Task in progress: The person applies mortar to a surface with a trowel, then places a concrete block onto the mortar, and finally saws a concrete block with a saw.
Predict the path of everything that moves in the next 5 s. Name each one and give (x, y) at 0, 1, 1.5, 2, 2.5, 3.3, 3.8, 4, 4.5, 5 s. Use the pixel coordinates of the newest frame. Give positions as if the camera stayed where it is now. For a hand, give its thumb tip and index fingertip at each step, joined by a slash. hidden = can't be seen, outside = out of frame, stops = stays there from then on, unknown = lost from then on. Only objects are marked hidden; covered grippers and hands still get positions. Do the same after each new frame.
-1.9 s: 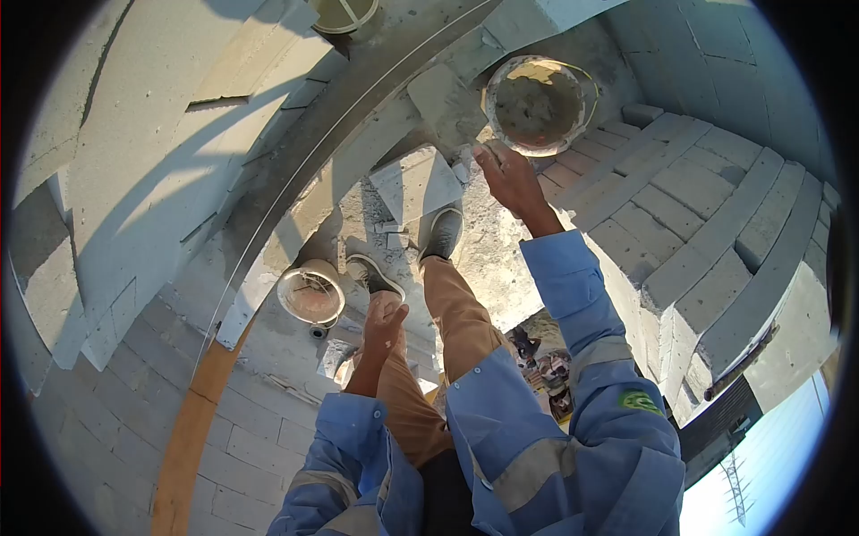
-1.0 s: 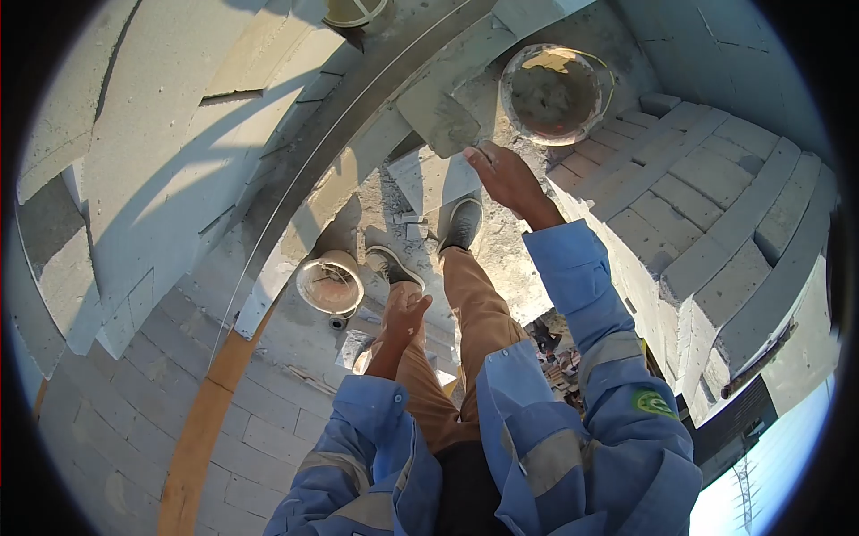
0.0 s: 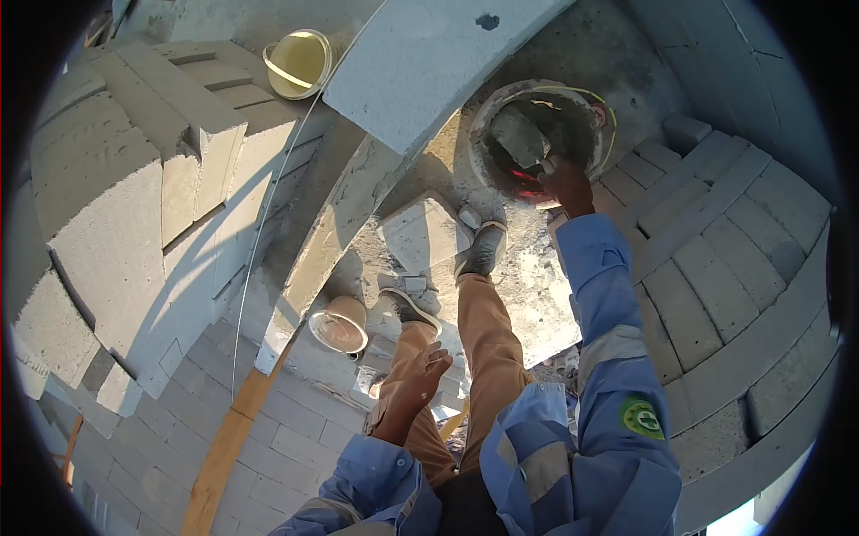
mortar trowel: (526, 143) (475, 158) (484, 174) (504, 183) (458, 172) (479, 163) (467, 173) (506, 142) (552, 185) (525, 173)
left hand: (446, 357)/(438, 345) (429, 356)/(422, 343) (427, 356)/(418, 344) (437, 357)/(428, 344) (432, 355)/(426, 344) (430, 355)/(421, 343) (438, 356)/(428, 345) (435, 354)/(429, 343) (436, 361)/(427, 347) (383, 385)/(384, 387)
right hand: (547, 173)/(555, 165) (498, 201)/(505, 194) (527, 270)/(530, 258) (558, 291)/(562, 289) (484, 221)/(491, 210) (510, 233)/(516, 225) (515, 251)/(527, 254) (591, 262)/(582, 268) (562, 237)/(571, 232) (472, 427)/(477, 412)

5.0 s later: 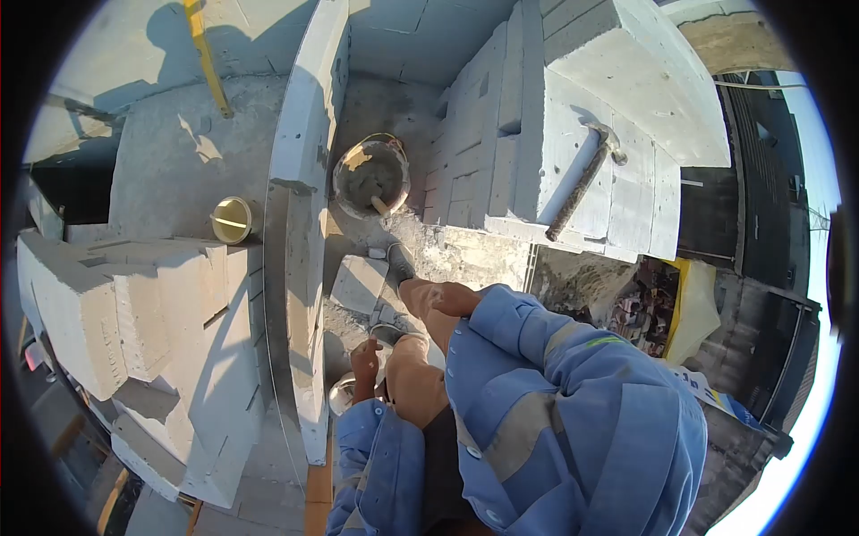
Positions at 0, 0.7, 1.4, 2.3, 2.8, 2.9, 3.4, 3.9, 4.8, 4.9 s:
long pale grey concrete block: (611, 87) (611, 87) (603, 86) (590, 149) (516, 234) (502, 275) (408, 397) (337, 339) (310, 300) (310, 300)
left hand: (374, 338)/(380, 347) (368, 330)/(356, 324) (644, 34)/outside (587, 108)/(548, 110) (394, 438)/(338, 400) (398, 469)/(355, 438) (380, 500)/(365, 483) (330, 438)/(304, 434) (313, 392)/(285, 395) (313, 391)/(284, 394)
right hand: (432, 306)/(431, 302) (669, 255)/(654, 268) (719, 125)/(727, 134) (718, 194)/(702, 187) (730, 201)/(712, 142) (725, 224)/(698, 149) (447, 391)/(365, 346) (308, 246)/(272, 253) (292, 198)/(269, 200) (291, 196)/(268, 199)

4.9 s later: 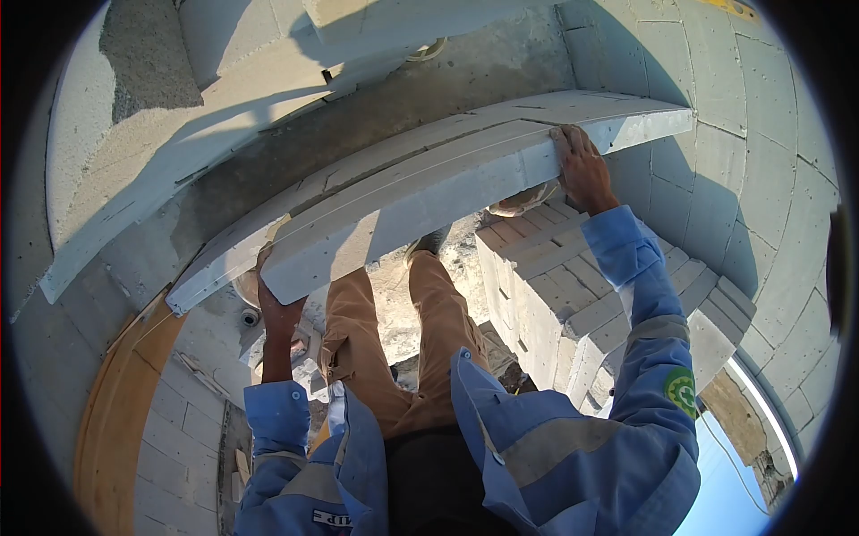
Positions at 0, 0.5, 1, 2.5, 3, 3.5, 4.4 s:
claw hammer: hidden hidden hidden (630, 388) (523, 288) (529, 223) (554, 240)
left hand: (313, 283)/(274, 246) (312, 279)/(274, 244) (309, 275)/(272, 238) (307, 262)/(288, 240) (288, 226)/(275, 200) (303, 210)/(292, 186) (364, 167)/(356, 148)
right hand: (564, 159)/(555, 131) (563, 162)/(554, 129) (563, 160)/(553, 126) (643, 372)/(638, 374) (539, 257)/(525, 258) (548, 194)/(537, 194) (564, 218)/(546, 212)

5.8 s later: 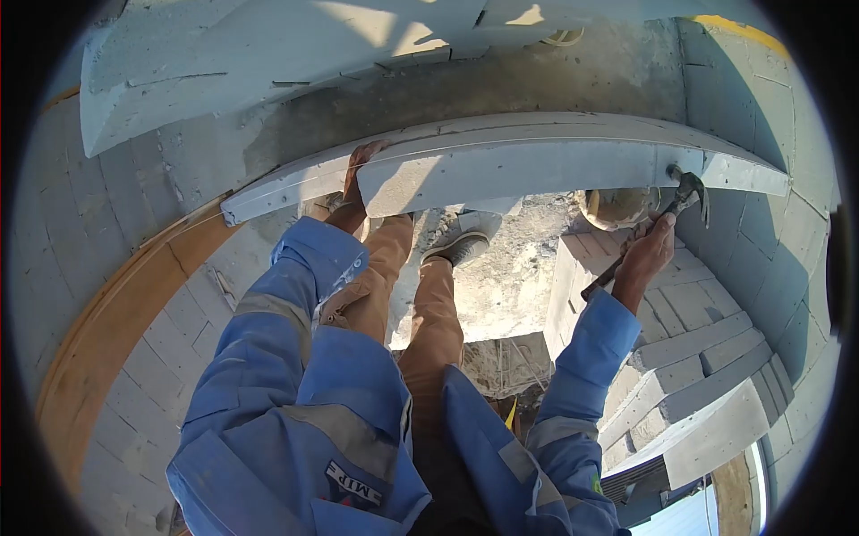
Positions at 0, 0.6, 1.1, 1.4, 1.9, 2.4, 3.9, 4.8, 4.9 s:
claw hammer: (652, 228) (667, 238) (738, 165) (701, 115) (710, 119) (736, 162) (562, 212) (542, 219) (538, 216)
right hand: (674, 221)/(648, 218) (673, 227)/(654, 230) (745, 168)/(742, 174) (694, 102)/(694, 110) (703, 110)/(702, 115) (736, 154)/(736, 161) (556, 240)/(555, 235) (535, 226)/(555, 231) (532, 223)/(553, 230)

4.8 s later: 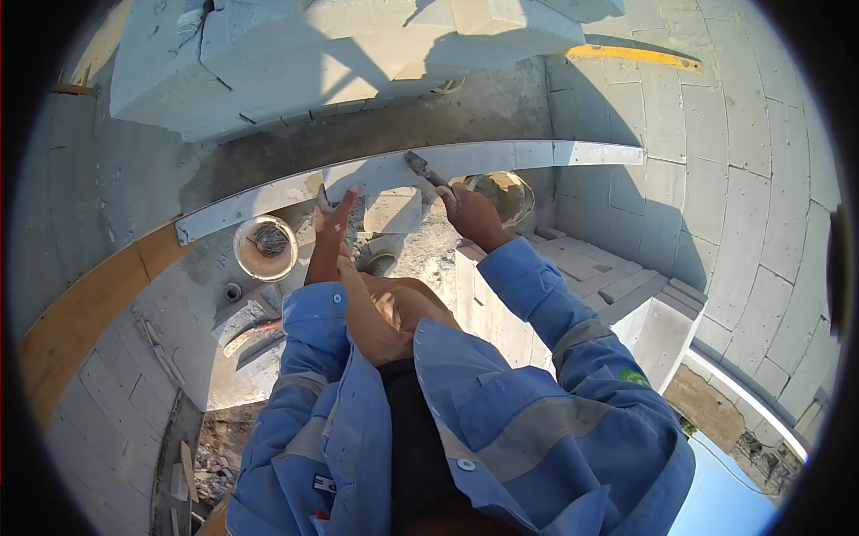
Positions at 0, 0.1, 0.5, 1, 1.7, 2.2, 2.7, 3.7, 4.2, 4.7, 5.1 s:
claw hammer: (444, 190) (442, 187) (430, 165) (227, 214) (204, 221) (326, 190) (546, 263) (558, 116) (550, 124) (541, 122) (533, 123)
left hand: (356, 188)/(333, 181) (357, 181)/(330, 178) (381, 188)/(383, 198) (378, 174)/(351, 183) (376, 177)/(342, 194) (393, 204)/(376, 217) (476, 225)/(458, 205) (540, 178)/(555, 162) unknown
right hand: (441, 191)/(454, 200) (440, 188)/(452, 197) (429, 171)/(449, 166) (242, 207)/(234, 185) (213, 219)/(205, 208) (338, 198)/(355, 182) (535, 277)/(531, 294) (564, 121)/(561, 122) (557, 126)/(553, 128) (545, 126)/(544, 128) (540, 129)/(537, 129)

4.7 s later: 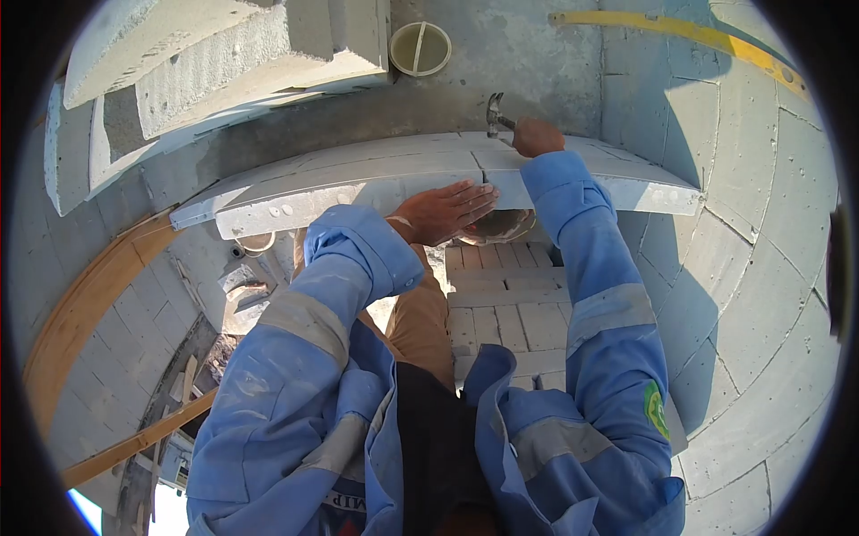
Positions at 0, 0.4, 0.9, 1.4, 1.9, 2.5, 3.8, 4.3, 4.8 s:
claw hammer: (515, 127) (497, 129) (502, 119) (513, 139) (570, 271) (568, 257) (424, 326) (356, 289) (323, 304)
left hand: (465, 234)/(494, 205) (469, 236)/(493, 204) (466, 238)/(494, 202) (460, 242)/(492, 207) (455, 239)/(492, 202) (451, 239)/(494, 202) (340, 249)/(367, 213) (335, 242)/(361, 209) (244, 237)/(219, 219)
right hand: (519, 134)/(522, 135) (506, 140)/(507, 138) (511, 133)/(518, 134) (520, 153)/(526, 146) (561, 283)/(549, 272) (556, 265)/(545, 262) (398, 330)/(395, 304) (357, 294)/(342, 291) (322, 308)/(316, 308)

